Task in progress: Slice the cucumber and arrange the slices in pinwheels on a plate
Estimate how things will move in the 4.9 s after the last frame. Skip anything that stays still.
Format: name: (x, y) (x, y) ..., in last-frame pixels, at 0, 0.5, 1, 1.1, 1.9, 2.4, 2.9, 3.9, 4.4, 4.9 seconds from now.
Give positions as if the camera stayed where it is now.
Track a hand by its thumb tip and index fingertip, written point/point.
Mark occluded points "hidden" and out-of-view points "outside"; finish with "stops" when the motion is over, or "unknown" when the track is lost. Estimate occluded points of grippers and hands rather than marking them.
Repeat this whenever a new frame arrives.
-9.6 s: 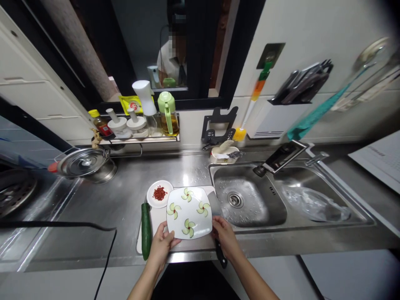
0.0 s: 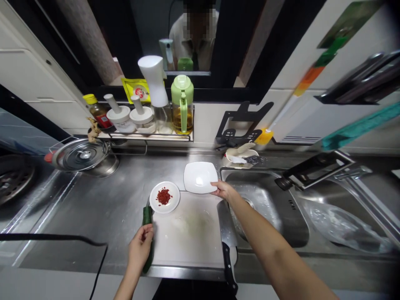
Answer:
green cucumber: (149, 236) (149, 236) (147, 236) (146, 236) (192, 243) (193, 238) (190, 240) (194, 230) stops
black-handled kitchen knife: (226, 242) (226, 242) (226, 242) (226, 242) (228, 227) (209, 226) (206, 226) (210, 239) (210, 238) (208, 235)
left hand: (153, 228)/(152, 225) (153, 228)/(152, 226) (153, 223)/(142, 219) (154, 223)/(142, 218) (193, 242)/(196, 228) (193, 238)/(196, 224) (198, 235)/(203, 225) stops
right hand: (209, 182)/(210, 178) (209, 180)/(209, 182) (212, 184)/(218, 180) (214, 189)/(220, 184) (234, 253)/(230, 236) (220, 252)/(213, 237) (220, 247)/(211, 237) (232, 269)/(217, 251) (231, 264)/(217, 252) (229, 258)/(216, 250)

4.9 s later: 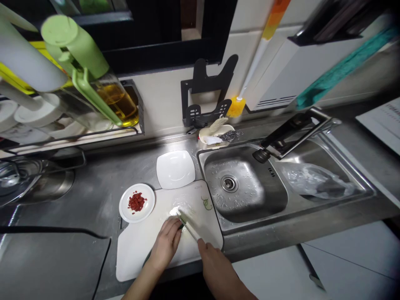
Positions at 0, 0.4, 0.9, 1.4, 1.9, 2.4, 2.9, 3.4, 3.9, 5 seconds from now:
black-handled kitchen knife: (191, 229) (189, 226) (186, 221) (186, 219) (192, 230) (192, 230) (189, 226) (185, 221) (185, 217) (191, 231)
right hand: (211, 253)/(199, 245) (208, 249)/(198, 242) (204, 240)/(194, 237) (202, 239)/(193, 235) (213, 258)/(200, 245) (213, 256)/(200, 247) (209, 251)/(197, 243) (203, 241)/(193, 237) (201, 239)/(192, 230) (212, 256)/(199, 246)

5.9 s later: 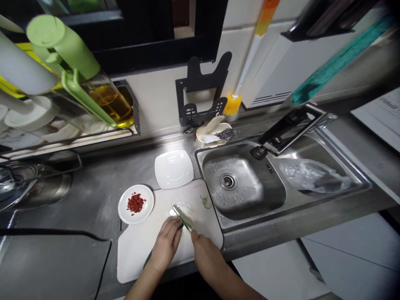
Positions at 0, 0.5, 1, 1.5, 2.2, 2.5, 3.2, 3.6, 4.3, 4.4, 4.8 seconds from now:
black-handled kitchen knife: (185, 221) (183, 217) (190, 226) (191, 230) (188, 226) (185, 221) (187, 218) (189, 226) (188, 228) (188, 226) (185, 223)
right hand: (202, 241)/(193, 236) (198, 237)/(189, 231) (210, 252)/(198, 238) (212, 257)/(199, 243) (207, 249)/(196, 242) (204, 244)/(194, 239) (202, 238)/(193, 231) (208, 251)/(197, 241) (208, 251)/(197, 244) (207, 249)/(196, 244) (204, 245)/(194, 239)

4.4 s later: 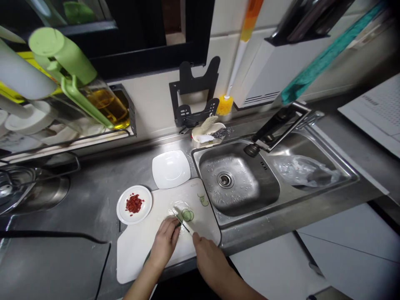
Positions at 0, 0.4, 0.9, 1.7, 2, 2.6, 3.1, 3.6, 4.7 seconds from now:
black-handled kitchen knife: (186, 223) (183, 220) (180, 215) (188, 227) (188, 227) (186, 224) (181, 218) (182, 216) (187, 228)
right hand: (204, 244)/(194, 240) (202, 240)/(192, 236) (193, 233)/(187, 231) (207, 250)/(196, 238) (207, 250)/(197, 238) (204, 246)/(194, 240) (198, 237)/(190, 234) (198, 235)/(190, 231) (207, 248)/(196, 242)

